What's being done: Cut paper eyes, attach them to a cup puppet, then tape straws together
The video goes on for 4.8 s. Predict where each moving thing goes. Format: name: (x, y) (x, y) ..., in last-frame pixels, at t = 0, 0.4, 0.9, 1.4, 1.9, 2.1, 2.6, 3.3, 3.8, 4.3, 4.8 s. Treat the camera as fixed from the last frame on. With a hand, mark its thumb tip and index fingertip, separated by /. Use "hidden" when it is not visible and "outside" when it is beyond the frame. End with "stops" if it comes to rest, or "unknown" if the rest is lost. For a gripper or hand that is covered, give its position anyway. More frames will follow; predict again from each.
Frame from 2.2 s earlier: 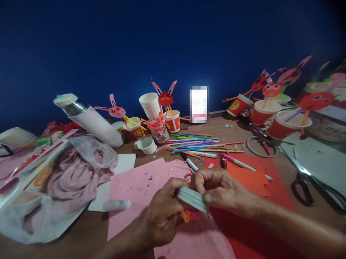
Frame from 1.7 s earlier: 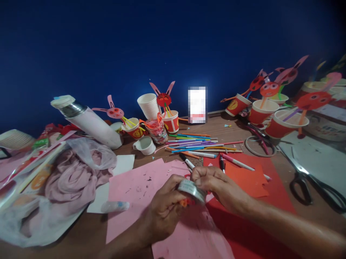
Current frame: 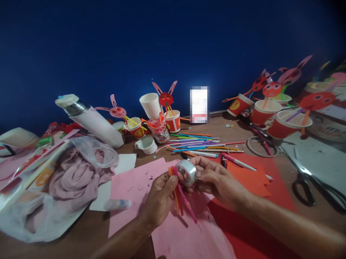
roll of clear tape: (186, 173) (192, 182) (191, 180) (191, 180) (190, 180) (190, 179) (190, 181) (190, 181) (189, 180) (183, 171) (183, 169)
bundle of orange and pink straws: (180, 195) (182, 190) (178, 186) (180, 186) (178, 185) (177, 187) (177, 189) (179, 193) (179, 193) (174, 190) (175, 191)
left hand: (179, 176)/(182, 182) (185, 189)/(193, 195) (183, 186)/(190, 192) (183, 185)/(189, 194) (182, 186)/(191, 192) (181, 185)/(189, 190) (179, 185)/(187, 190) (179, 185)/(185, 192) (178, 184)/(182, 190) (172, 176)/(176, 179) (175, 173)/(177, 178)
right hand: (195, 175)/(190, 171) (202, 181)/(198, 178) (205, 188)/(199, 180) (203, 189)/(199, 181) (205, 192)/(200, 182) (203, 189)/(198, 180) (204, 188)/(197, 181) (204, 187)/(198, 182) (200, 181)/(197, 179) (201, 170)/(188, 166) (204, 171)/(200, 175)

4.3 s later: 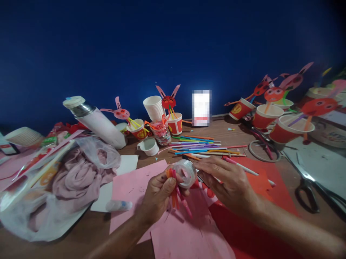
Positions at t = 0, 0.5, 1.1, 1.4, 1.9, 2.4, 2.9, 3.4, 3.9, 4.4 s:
roll of clear tape: (185, 173) (185, 172) (189, 177) (188, 175) (181, 172) (183, 174) (185, 185) (187, 185) (193, 185) (209, 192)
bundle of orange and pink straws: (176, 192) (177, 193) (180, 197) (180, 201) (172, 202) (176, 206) (178, 218) (180, 218) (184, 203) (185, 209)
left hand: (174, 178)/(178, 182) (177, 176)/(179, 180) (181, 180)/(184, 184) (181, 177)/(184, 182) (173, 173)/(179, 178) (171, 173)/(177, 177) (176, 182)/(182, 186) (177, 181)/(182, 185) (184, 182)/(189, 185) (189, 193)/(193, 198)
right hand: (204, 173)/(191, 169) (206, 174)/(202, 178) (203, 171)/(199, 174) (204, 174)/(200, 178) (210, 173)/(195, 173) (195, 177)/(190, 165) (195, 185)/(192, 175) (196, 183)/(193, 177) (200, 177)/(200, 182) (210, 173)/(204, 178)

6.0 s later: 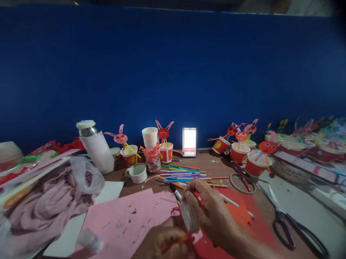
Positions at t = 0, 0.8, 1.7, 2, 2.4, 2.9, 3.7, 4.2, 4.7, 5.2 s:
roll of clear tape: (189, 214) (189, 230) (189, 221) (203, 202) (190, 226) (183, 223) (185, 223) (182, 222) (178, 224) (180, 231)
bundle of orange and pink straws: hidden (176, 227) (176, 234) (169, 233) (166, 234) (163, 234) (162, 234) (155, 233) (153, 233) (153, 229)
right hand: (189, 191)/(186, 198) (186, 194)/(185, 202) (210, 169)/(210, 174) (210, 169)/(209, 176) (186, 200)/(182, 207) (179, 209)/(171, 209) (184, 205)/(173, 202) (182, 206)/(171, 197) (182, 211)/(169, 201) (176, 210)/(169, 197)

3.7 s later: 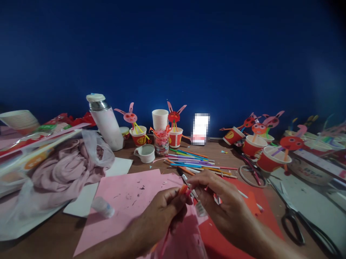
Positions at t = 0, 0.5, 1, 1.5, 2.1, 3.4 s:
roll of clear tape: (201, 208) (197, 206) (192, 207) (192, 214) (191, 205) (186, 202)
bundle of orange and pink straws: (174, 214) (167, 212) (165, 211) (165, 207) (166, 199) (164, 203)
left hand: (189, 190)/(189, 206) (188, 184)/(182, 198) (187, 190)/(184, 197) (185, 189)/(182, 192) (186, 191)/(182, 196) (186, 189)/(183, 191)
right hand: (199, 190)/(188, 185) (196, 191)/(186, 180) (195, 195)/(183, 184) (188, 194)/(181, 180) (186, 192)/(181, 194) (184, 191)/(185, 196)

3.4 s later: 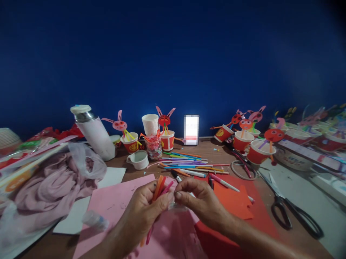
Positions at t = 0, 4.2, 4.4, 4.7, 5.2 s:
roll of clear tape: (177, 204) (187, 175) (176, 186) (174, 187) (181, 182)
bundle of orange and pink straws: (155, 208) hidden (162, 185) (162, 186) (170, 191)
right hand: (174, 194)/(176, 198) (179, 165)/(180, 171) (174, 173)/(174, 179) (172, 176)/(171, 182) (173, 165)/(175, 171)

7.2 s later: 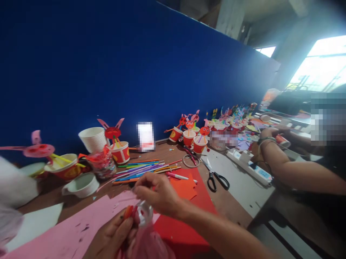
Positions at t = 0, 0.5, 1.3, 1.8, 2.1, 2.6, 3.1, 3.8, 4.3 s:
roll of clear tape: (143, 214) (128, 237) (130, 221) (134, 224) (132, 224) (132, 214) (137, 217) (147, 209) hidden
bundle of orange and pink straws: hidden (119, 213) (120, 214) (119, 216) (119, 218) (124, 209) (124, 217) (110, 248) (108, 250)
right hand: (136, 190)/(135, 194) (127, 204)/(129, 213) (123, 207)/(128, 210) (123, 206)/(132, 203) (125, 208)/(129, 203) (134, 204)/(130, 195) (135, 206)/(129, 202) (135, 214)/(128, 210) (135, 218)/(124, 215)

